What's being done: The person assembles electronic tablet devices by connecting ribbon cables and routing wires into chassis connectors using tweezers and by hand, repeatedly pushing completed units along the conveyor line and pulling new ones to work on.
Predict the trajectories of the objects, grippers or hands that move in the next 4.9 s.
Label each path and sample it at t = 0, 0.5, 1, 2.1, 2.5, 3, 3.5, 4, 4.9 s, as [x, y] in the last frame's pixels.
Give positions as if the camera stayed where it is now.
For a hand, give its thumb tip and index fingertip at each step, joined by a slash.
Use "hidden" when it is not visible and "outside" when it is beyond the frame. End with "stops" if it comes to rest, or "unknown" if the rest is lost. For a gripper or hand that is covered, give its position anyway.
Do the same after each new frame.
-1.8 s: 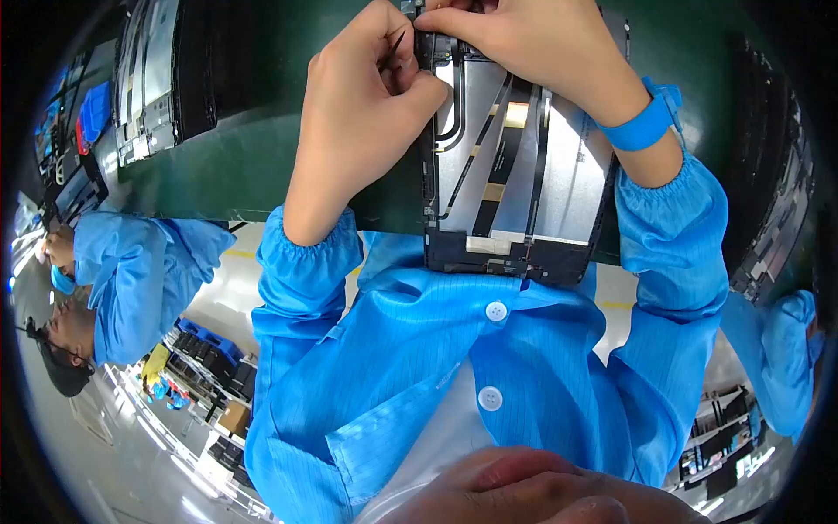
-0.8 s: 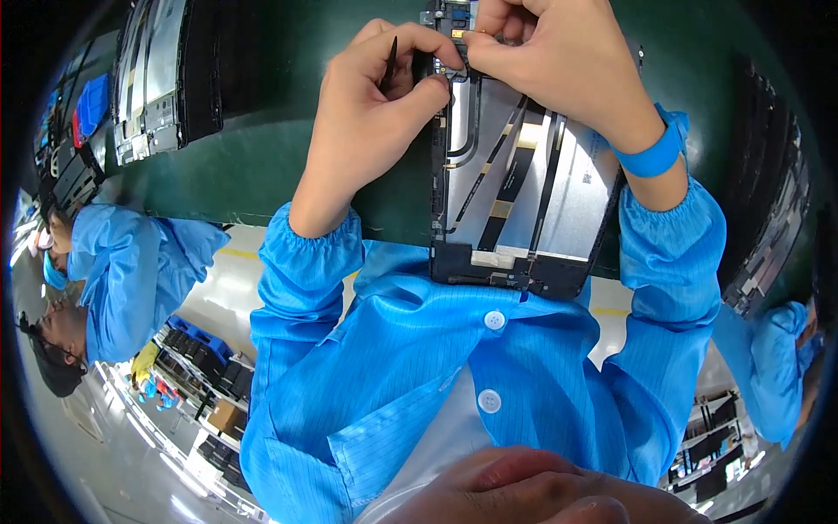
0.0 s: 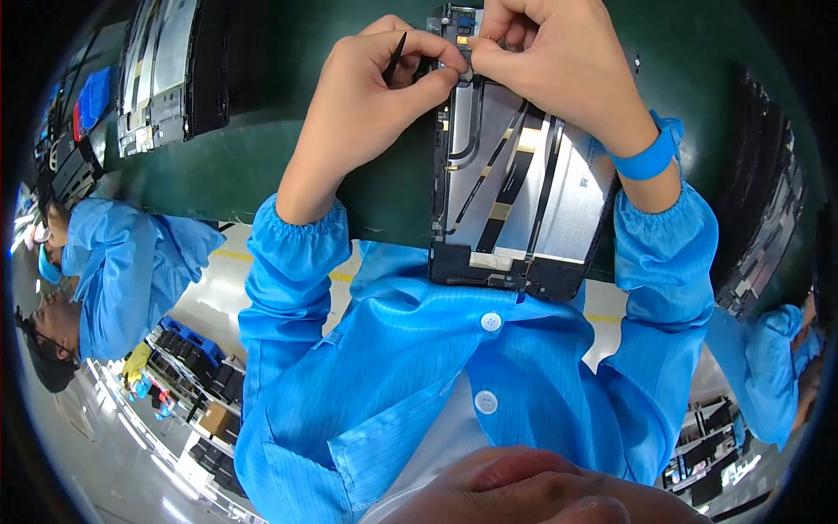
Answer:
open tablet chassis with ribbon cables: [525, 161] [522, 166] [544, 144] outside outside hidden hidden hidden hidden
open tablet chassis with ribbon cables: hidden hidden outside [691, 173] [550, 141] [534, 163] [507, 165] [507, 156] [517, 153]
left hand: [452, 77]/[454, 63] [461, 82]/[461, 59] [512, 274]/[547, 243] [547, 39]/outside unknown

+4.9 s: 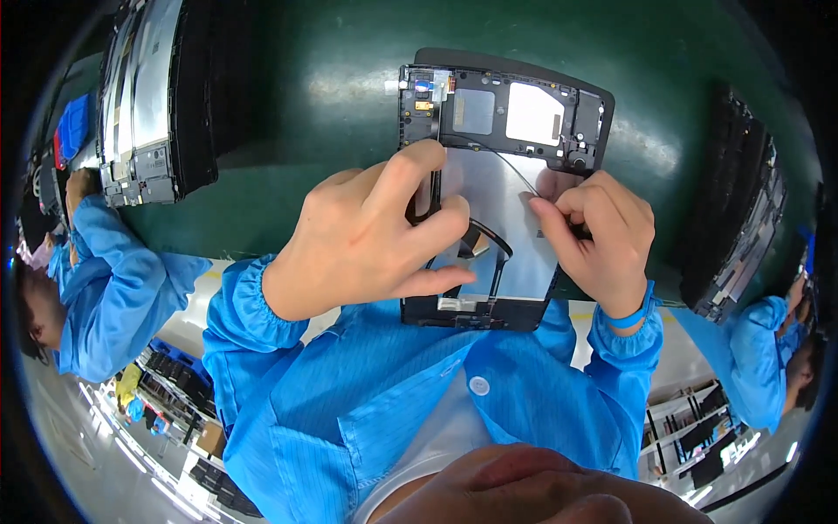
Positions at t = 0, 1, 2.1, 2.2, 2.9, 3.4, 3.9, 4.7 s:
open tablet chassis with ribbon cables: [498, 191] [486, 193] stops
left hand: [458, 272]/[446, 206] [385, 159]/[424, 70] [386, 162]/[425, 63] [384, 162]/[424, 63] [389, 160]/[428, 61] [399, 166]/[445, 56] [388, 158]/[433, 60] [393, 158]/[436, 59]
right hand: [537, 205]/[565, 210] [555, 211]/[581, 222] [556, 209]/[581, 217] unknown

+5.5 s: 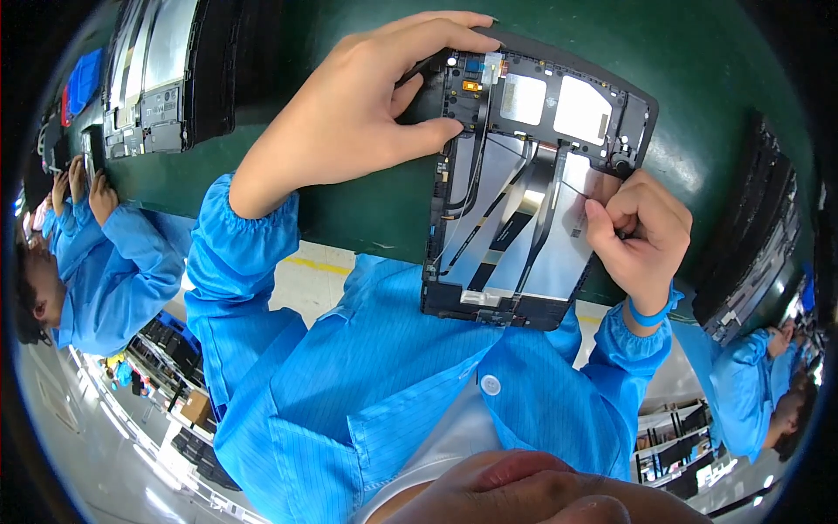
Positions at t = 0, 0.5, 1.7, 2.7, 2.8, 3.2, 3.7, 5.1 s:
black tweezers: [411, 72] hidden hidden [633, 135] [631, 134] [630, 131] [635, 132] [609, 135]
left hand: [440, 115]/[489, 58] [466, 111]/[501, 31] [622, 164]/[645, 131] [620, 156]/[636, 129] [615, 156]/[634, 132] [616, 159]/[638, 138] [619, 154]/[638, 133] [607, 136]/[596, 124]
right hand: [592, 206]/[613, 218] [591, 202]/[614, 217] [610, 171]/[627, 186] [613, 168]/[626, 182] [614, 169]/[627, 183] [613, 170]/[627, 184] [612, 168]/[626, 183] [609, 163]/[619, 155]

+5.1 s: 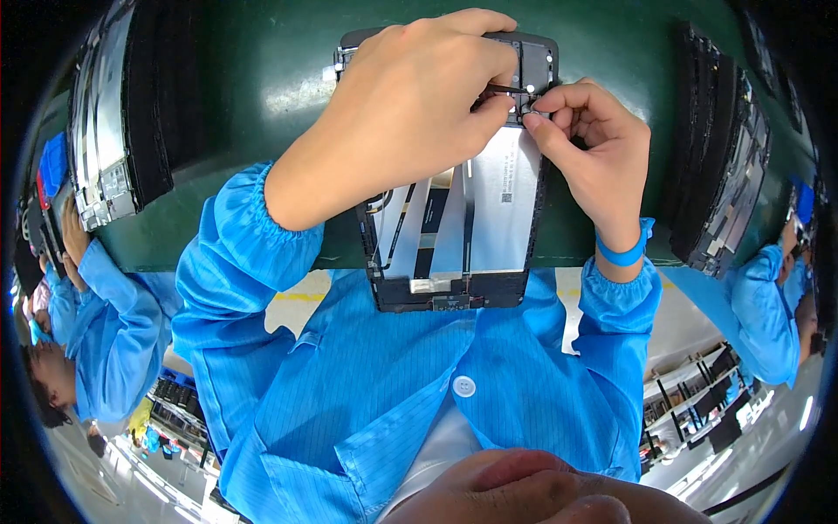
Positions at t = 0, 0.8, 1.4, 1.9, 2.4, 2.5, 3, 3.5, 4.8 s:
open tablet chassis with ribbon cables: [450, 170] [451, 172] [451, 170] [430, 189] [426, 196] [423, 196] [434, 192] stops
black tweezers: [504, 89] [508, 86] [346, 168] [357, 188] [326, 211] [329, 219] [344, 250] stops
left hand: [500, 91]/[488, 84] [495, 84]/[496, 69] [377, 148]/[354, 139] [377, 154]/[363, 151] [353, 178]/[343, 167] [360, 216]/[351, 190] [377, 246]/[347, 203] [375, 245]/[345, 214] [376, 247]/[346, 220]
right hand: [526, 120]/[535, 109] [526, 117]/[535, 108] [532, 103]/[542, 96] [465, 116]/[464, 89] [387, 100]/[401, 90] [379, 96]/[392, 86] [349, 86]/[363, 72] [354, 79]/[368, 70] [357, 73]/[372, 64]

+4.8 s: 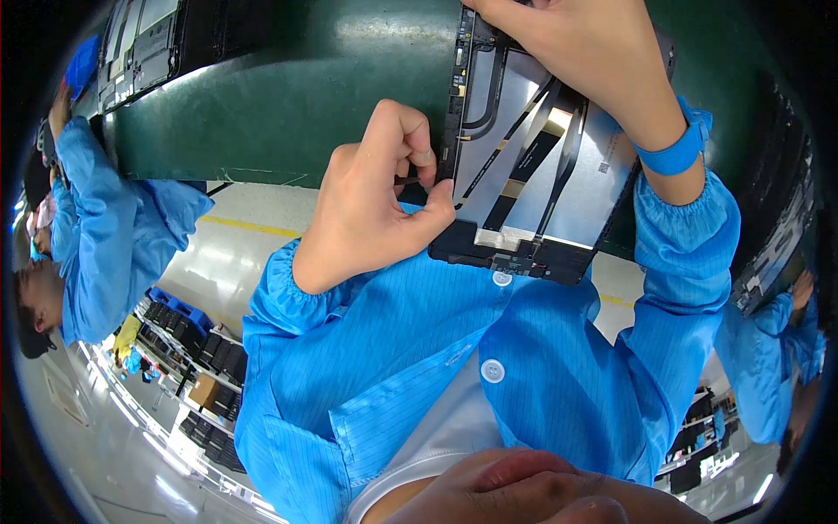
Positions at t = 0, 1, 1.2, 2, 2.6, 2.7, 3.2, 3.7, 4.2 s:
black tweezers: [407, 179] [416, 160] [415, 149] [404, 137] [403, 100] [403, 97] [402, 90] [417, 67] [412, 35]
left hand: [440, 186]/[420, 145] [441, 171]/[423, 134] [443, 161]/[422, 124] [445, 141]/[420, 111] [442, 133]/[411, 102] [441, 133]/[411, 102] [443, 120]/[409, 96] [446, 92]/[417, 74] [451, 71]/[420, 45]

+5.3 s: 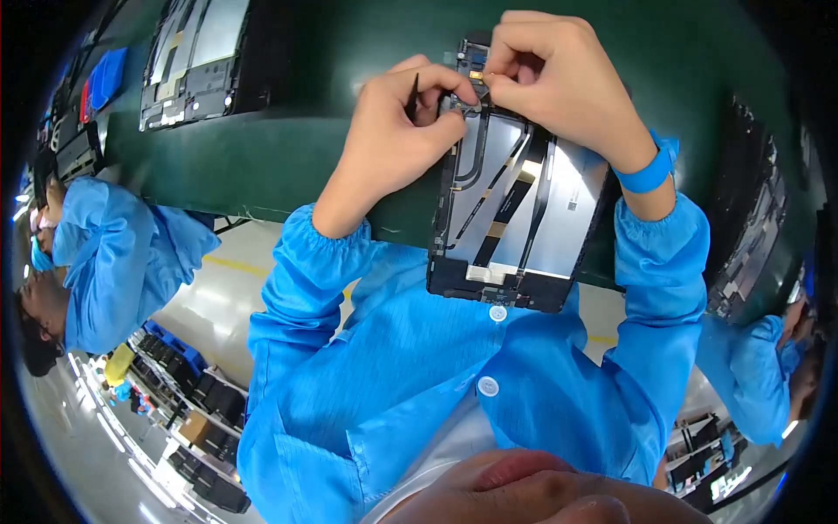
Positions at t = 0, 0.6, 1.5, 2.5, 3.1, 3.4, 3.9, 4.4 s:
open tablet chassis with ribbon cables: [519, 186] [526, 172] outside hidden hidden hidden hidden hidden
open tablet chassis with ribbon cables: hidden hidden [670, 54] [534, 146] [535, 146] [537, 138] [536, 139] [533, 146]
black tweezers: [412, 97] hidden hidden [548, 143] [533, 161] hidden hidden hidden
left hand: [455, 116]/[468, 102] [476, 128]/[489, 102] [528, 36]/outside [550, 156]/[546, 130] [529, 179]/[520, 131] [499, 176]/[494, 143] [495, 175]/[490, 139] [489, 140]/[502, 90]
right hand: [485, 76]/[495, 70] outside [750, 177]/[751, 130] [590, 342]/[597, 330] [621, 87]/[636, 91] [628, 113]/[646, 127] [604, 181]/[625, 184] [607, 201]/[632, 201]

